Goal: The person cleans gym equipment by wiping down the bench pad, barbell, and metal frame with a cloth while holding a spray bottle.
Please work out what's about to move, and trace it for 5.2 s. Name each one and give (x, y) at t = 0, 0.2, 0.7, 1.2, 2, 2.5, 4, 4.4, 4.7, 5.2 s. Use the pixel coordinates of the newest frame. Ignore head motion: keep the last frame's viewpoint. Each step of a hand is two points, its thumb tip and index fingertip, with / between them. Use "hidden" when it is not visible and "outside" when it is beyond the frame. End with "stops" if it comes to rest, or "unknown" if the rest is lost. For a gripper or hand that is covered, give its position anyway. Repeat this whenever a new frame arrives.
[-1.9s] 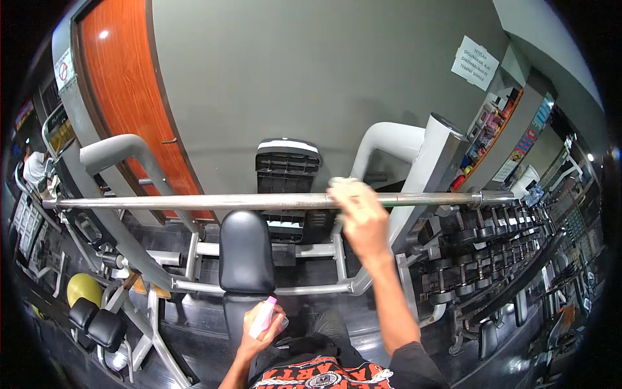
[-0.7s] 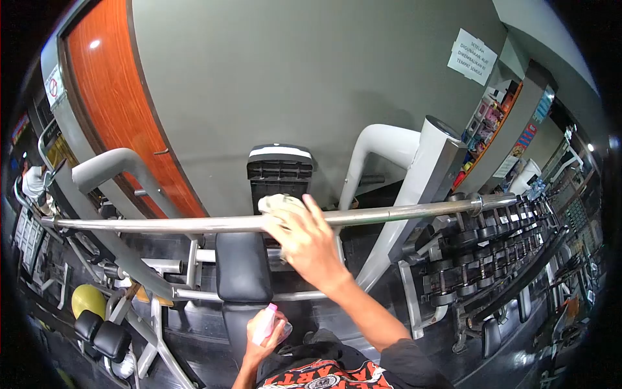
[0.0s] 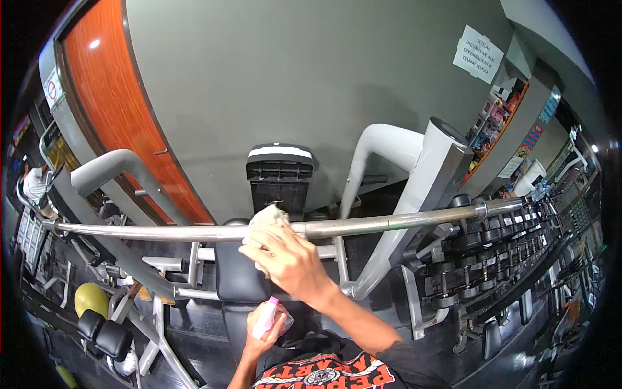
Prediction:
beige cleaning cloth: (265, 226) (300, 236) (345, 226) (251, 227) (284, 219) (333, 216) (382, 215) (320, 262) (371, 237) (309, 260)
pink and white spray bottle: (268, 319) (270, 315) (271, 308) (259, 303) (274, 307) (268, 311) (254, 320) (253, 324) (254, 324) (259, 323)
left hand: (285, 317)/(282, 312) (285, 313)/(283, 309) (286, 307)/(284, 303) (274, 301)/(273, 296) (290, 306)/(287, 302) (284, 309)/(282, 306) (270, 320)/(269, 317) (268, 324)/(267, 321) (269, 324)/(268, 321) (273, 321)/(271, 318)
right hand: (263, 258)/(249, 249) (314, 240)/(305, 225) (350, 235)/(347, 211) (255, 245)/(247, 224) (282, 242)/(276, 226) (328, 232)/(323, 219) (375, 241)/(376, 220) (330, 260)/(328, 249) (392, 241)/(393, 225) (316, 257)/(308, 244)

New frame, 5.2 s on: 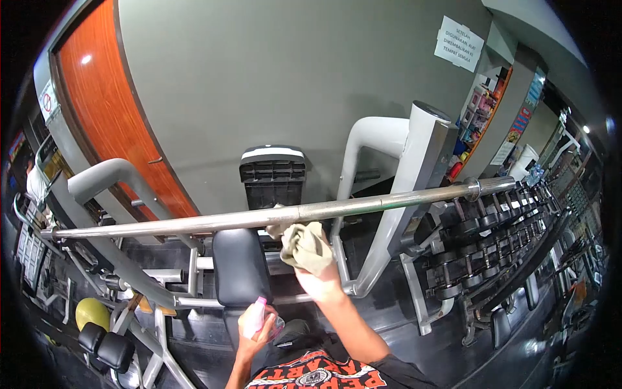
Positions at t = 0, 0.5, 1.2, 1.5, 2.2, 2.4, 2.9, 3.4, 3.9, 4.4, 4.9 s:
beige cleaning cloth: (304, 244) (382, 184) (360, 207) (398, 194) (357, 193) (349, 198) (369, 194) (343, 206) (349, 203) (402, 189) (399, 192)
pink and white spray bottle: (259, 318) (273, 312) (269, 315) (268, 315) (256, 319) (263, 316) (241, 317) (245, 308) (252, 311) (253, 310) (246, 310)
left hand: (273, 316)/(271, 313) (290, 311)/(288, 308) (282, 313)/(281, 309) (283, 315)/(281, 311) (272, 318)/(270, 314) (278, 315)/(277, 311) (257, 314)/(254, 309) (261, 306)/(259, 301) (267, 311)/(266, 307) (269, 309)/(267, 307) (261, 309)/(259, 306)
right hand: (311, 241)/(302, 228) (381, 205)/(375, 184) (363, 233)/(358, 212) (386, 217)/(386, 200) (365, 209)/(359, 184) (346, 218)/(342, 190) (363, 214)/(358, 192) (344, 225)/(336, 196) (346, 227)/(338, 203) (407, 197)/(402, 182) (404, 184)/(400, 180)

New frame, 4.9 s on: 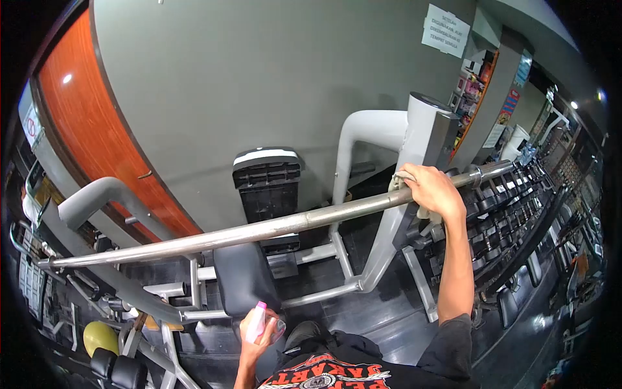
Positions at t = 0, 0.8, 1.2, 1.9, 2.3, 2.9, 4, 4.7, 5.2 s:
beige cleaning cloth: (404, 187) (234, 224) (348, 208) (408, 216) (311, 237) (264, 280) (195, 239) (347, 201) (389, 192)
pink and white spray bottle: (259, 323) (267, 328) (272, 325) (272, 326) (273, 327) (276, 334) (272, 329) (281, 327) (292, 319)
left hand: (274, 320)/(272, 317) (283, 326)/(280, 322) (289, 324)/(286, 319) (287, 324)/(285, 320) (289, 326)/(286, 321) (290, 329)/(284, 317) (286, 326)/(283, 322) (297, 324)/(295, 320) (308, 318)/(305, 313)
right hand: (409, 178)/(404, 175) (225, 249)/(215, 242) (356, 239)/(351, 235) (431, 203)/(426, 193) (314, 237)/(338, 221) (278, 268)/(274, 252) (174, 261)/(162, 249) (365, 232)/(346, 221) (388, 204)/(375, 191)

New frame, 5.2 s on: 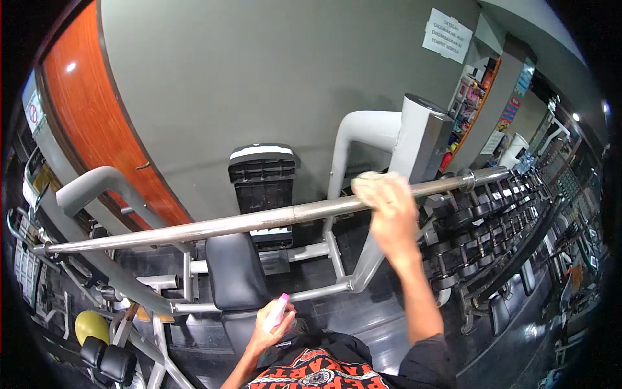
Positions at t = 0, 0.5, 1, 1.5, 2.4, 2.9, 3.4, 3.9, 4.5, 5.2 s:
beige cleaning cloth: (377, 190) (353, 198) (398, 196) (414, 191) (386, 294) (382, 345) (364, 345) (364, 336) (366, 324) (367, 312)
pink and white spray bottle: (278, 313) (278, 313) (282, 317) (291, 325) (293, 332) (323, 384) (320, 371) (300, 337) (302, 321) (332, 307)
left hand: (293, 313)/(291, 308) (293, 315)/(291, 310) (298, 318)/(296, 314) (307, 326)/(306, 322) (307, 335)/(296, 318) (333, 379)/(331, 373) (328, 370)/(322, 362) (304, 335)/(298, 329) (306, 320)/(304, 320) (333, 310)/(332, 307)
right hand: (375, 202)/(363, 188) (358, 223)/(344, 202) (393, 223)/(386, 198) (408, 211)/(404, 185) (399, 288)/(398, 276) (394, 338)/(389, 328) (372, 343)/(368, 335) (369, 333)/(368, 327) (372, 322)/(371, 316) (373, 309)/(372, 304)

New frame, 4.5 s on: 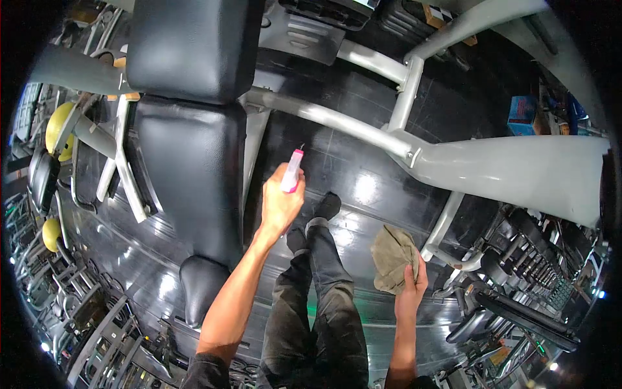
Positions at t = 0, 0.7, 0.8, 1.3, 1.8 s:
beige cleaning cloth: (395, 258) (413, 237) (417, 225) (350, 92) (302, 104)
pink and white spray bottle: (293, 174) (365, 178) (360, 175) (289, 177) (278, 187)
left hand: (301, 176)/(299, 173) (365, 185)/(365, 178) (361, 182)/(360, 175) (299, 173)/(298, 170) (289, 186)/(289, 181)
right hand: (407, 265)/(412, 249) (427, 244)/(429, 231) (430, 232)/(432, 220) (342, 120)/(342, 99) (294, 121)/(287, 106)

